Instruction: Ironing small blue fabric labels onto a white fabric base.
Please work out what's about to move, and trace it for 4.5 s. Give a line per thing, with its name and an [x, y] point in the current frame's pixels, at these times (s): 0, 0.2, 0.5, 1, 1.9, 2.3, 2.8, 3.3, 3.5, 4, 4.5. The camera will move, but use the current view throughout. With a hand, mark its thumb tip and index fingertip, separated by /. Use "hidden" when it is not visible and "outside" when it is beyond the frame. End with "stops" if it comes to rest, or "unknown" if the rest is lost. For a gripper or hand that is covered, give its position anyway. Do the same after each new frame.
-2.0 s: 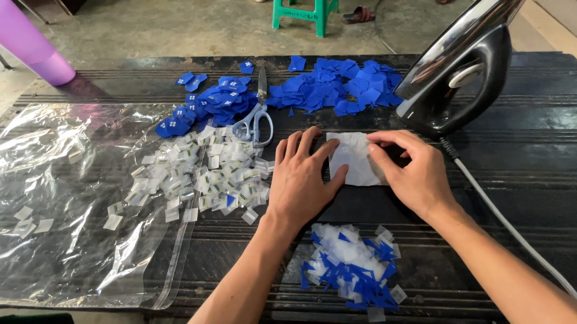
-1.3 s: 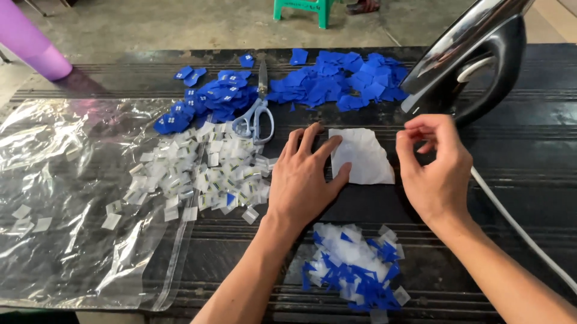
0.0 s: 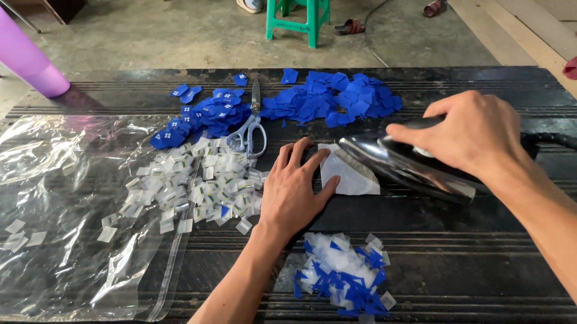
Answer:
black and chrome clothes iron: [424, 162] [424, 168] [421, 167] [422, 164] [422, 167] [426, 168] [434, 82] [440, 88] stops
left hand: [338, 177]/[327, 152] [338, 177]/[327, 153] [338, 177]/[327, 152] [338, 176]/[328, 153] [338, 176]/[328, 153] [338, 177]/[329, 153] [338, 176]/[327, 153] [338, 175]/[328, 152] [336, 176]/[326, 155] [334, 179]/[327, 157] [352, 184]/[336, 152]
right hand: [388, 126]/[431, 119] [379, 144]/[419, 131] [377, 144]/[415, 131] [379, 141]/[417, 130] [380, 145]/[417, 135] [385, 143]/[421, 140] [479, 46]/[467, 73] [492, 73]/[466, 97] [507, 94]/[505, 107] [354, 174]/[369, 145] [366, 164]/[382, 137]

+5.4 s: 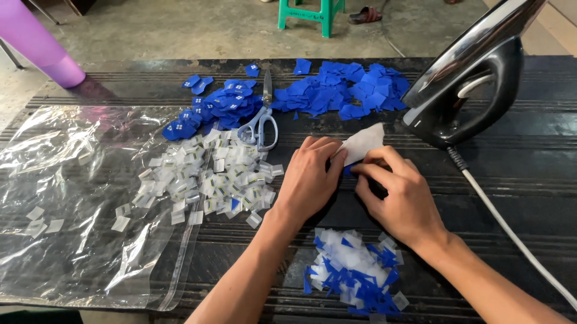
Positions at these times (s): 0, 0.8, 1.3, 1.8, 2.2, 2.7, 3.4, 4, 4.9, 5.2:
white fabric square: [362, 144] [274, 82] [314, 158] [301, 143] [294, 131] stops
small clear backing film: hidden [354, 159] hidden hidden hidden [353, 159] [357, 158] [355, 159] [359, 233] hidden
left hand: [347, 152]/[338, 165] [249, 95]/[255, 78] [303, 167]/[311, 158] [328, 161]/[301, 152] [314, 139]/[298, 143] [351, 169]/[344, 154] [351, 167]/[351, 157] [349, 170]/[344, 129] [339, 159]/[340, 144] [342, 158]/[339, 141]
right hand: [359, 176]/[353, 171] [363, 172]/[354, 166] [363, 172]/[357, 166] [364, 173]/[358, 166] [360, 173]/[356, 168] [358, 167]/[357, 148] [355, 165]/[353, 149] [358, 158]/[356, 152] [362, 238]/[356, 236] [367, 157]/[358, 142]

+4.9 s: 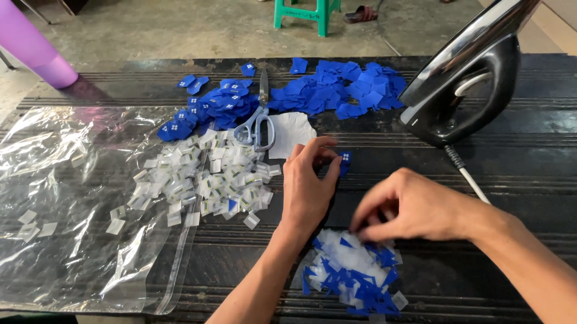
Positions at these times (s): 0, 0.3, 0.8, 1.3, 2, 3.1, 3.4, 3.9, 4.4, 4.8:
small blue fabric piece: hidden hidden hidden hidden hidden [350, 111] [343, 112] [347, 154] [355, 164] [353, 163]
left hand: [337, 160]/[338, 144] [339, 158]/[336, 141] [340, 158]/[337, 147] [230, 88]/[224, 87] [325, 154]/[325, 149] [324, 156]/[325, 148] [323, 154]/[324, 149] [323, 158]/[327, 148] [347, 172]/[349, 166] [346, 169]/[348, 165]
right hand: [360, 239]/[354, 237] [365, 157]/[356, 142] [354, 157]/[353, 142] [365, 158]/[356, 145] [359, 124]/[361, 109] [343, 113]/[351, 111] [346, 116]/[348, 116] [351, 165]/[349, 158] [361, 159]/[358, 154] [358, 164]/[356, 153]

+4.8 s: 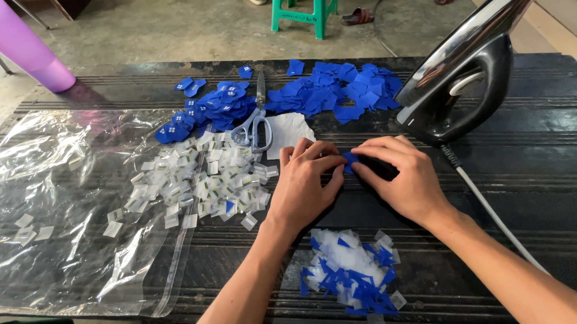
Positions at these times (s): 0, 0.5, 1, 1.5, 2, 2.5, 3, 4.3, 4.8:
small translucent transfer label: hidden hidden hidden hidden hidden [232, 152] [295, 146] [354, 157] [348, 157]
left hand: [343, 169]/[344, 165] [331, 164]/[336, 155] [236, 167]/[222, 152] [241, 168]/[234, 155] [228, 163]/[232, 157] [225, 155]/[227, 148] [295, 146]/[295, 135] [349, 156]/[351, 149] [344, 165]/[340, 158]

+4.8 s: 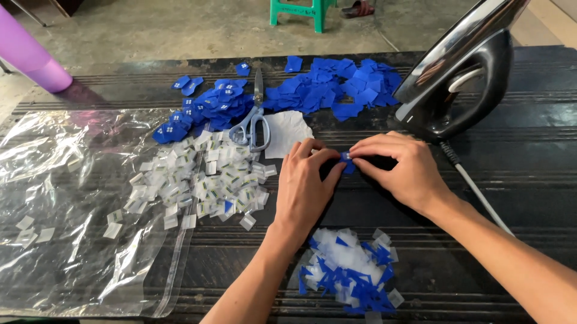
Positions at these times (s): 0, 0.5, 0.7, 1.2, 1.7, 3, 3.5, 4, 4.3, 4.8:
right hand: [352, 159]/[349, 154] [358, 154]/[353, 147] [353, 157]/[349, 148] [353, 159]/[349, 149] [356, 156]/[352, 146] [352, 160]/[352, 147] [352, 162]/[353, 142] [353, 161]/[355, 141] [354, 162]/[353, 145] [357, 159]/[357, 142]

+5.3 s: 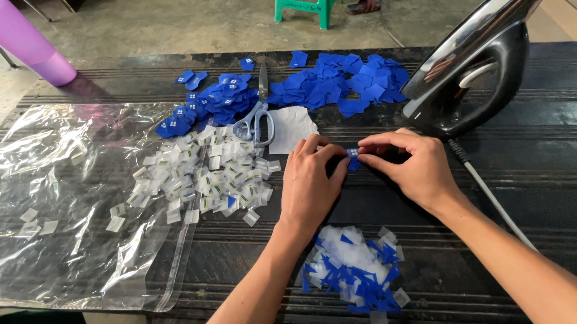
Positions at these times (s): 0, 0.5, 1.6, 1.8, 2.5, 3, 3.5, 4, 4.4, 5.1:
white fabric square: [291, 128] [291, 128] [291, 128] [291, 128] [293, 122] [293, 121] [342, 133] [365, 154] [361, 159] [362, 160]
left hand: [346, 160]/[344, 154] [346, 160]/[344, 155] [347, 160]/[343, 154] [346, 157]/[343, 156] [303, 152]/[325, 100] [308, 145]/[319, 98] [365, 172]/[390, 138] [359, 174]/[349, 143] [359, 177]/[341, 155] [350, 168]/[341, 149]
right hand: [359, 159]/[359, 142] [361, 156]/[359, 139] [358, 159]/[362, 135] [357, 164]/[358, 138] [354, 166]/[359, 137] [361, 141]/[363, 133] [358, 120]/[360, 118] [374, 145]/[381, 131] [356, 161]/[358, 146] [358, 163]/[360, 145]

